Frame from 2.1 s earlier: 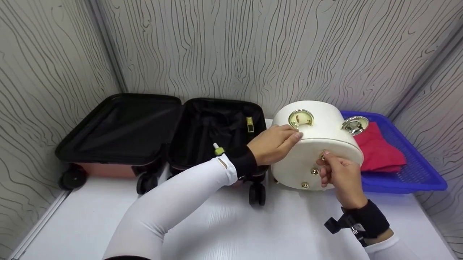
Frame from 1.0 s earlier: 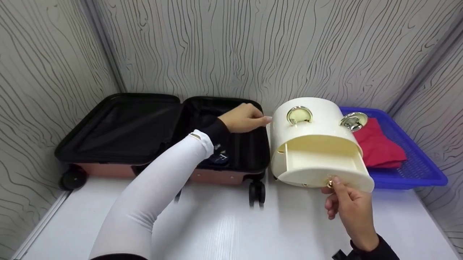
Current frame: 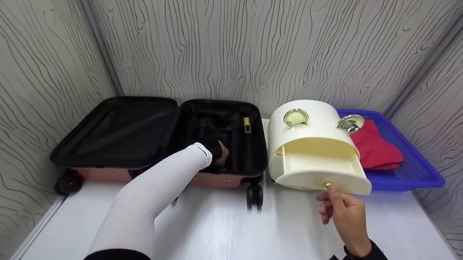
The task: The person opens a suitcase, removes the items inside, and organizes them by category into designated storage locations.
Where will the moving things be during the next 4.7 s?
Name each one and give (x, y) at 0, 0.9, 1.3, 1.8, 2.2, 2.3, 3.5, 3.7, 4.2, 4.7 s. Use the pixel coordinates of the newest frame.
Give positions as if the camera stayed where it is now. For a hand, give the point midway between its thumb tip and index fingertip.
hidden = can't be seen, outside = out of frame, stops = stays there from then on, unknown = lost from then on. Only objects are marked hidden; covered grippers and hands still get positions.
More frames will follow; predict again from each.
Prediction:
arched cream top drawer: (322, 168) (322, 167) (323, 167) (323, 168) (323, 168) (322, 168) (319, 152) stops
round dark blue compact: (242, 156) (296, 145) (315, 155) (312, 162) (309, 163) (308, 163) hidden hidden hidden hidden
left hand: (223, 168) (307, 156) (324, 168) (314, 171) (307, 162) (307, 156) (295, 121) stops
right hand: (329, 199) (329, 197) (328, 196) (328, 197) (329, 195) (328, 195) (320, 162) (321, 166) (314, 177) (318, 193)

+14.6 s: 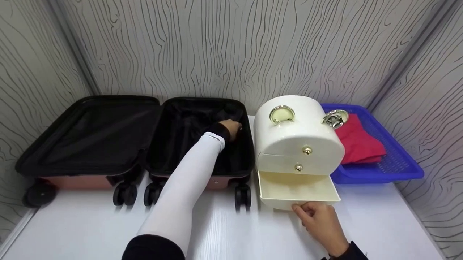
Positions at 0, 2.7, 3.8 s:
gold and black lipstick: (239, 127) (292, 196) (282, 183)
left hand: (242, 139) (295, 198) unknown

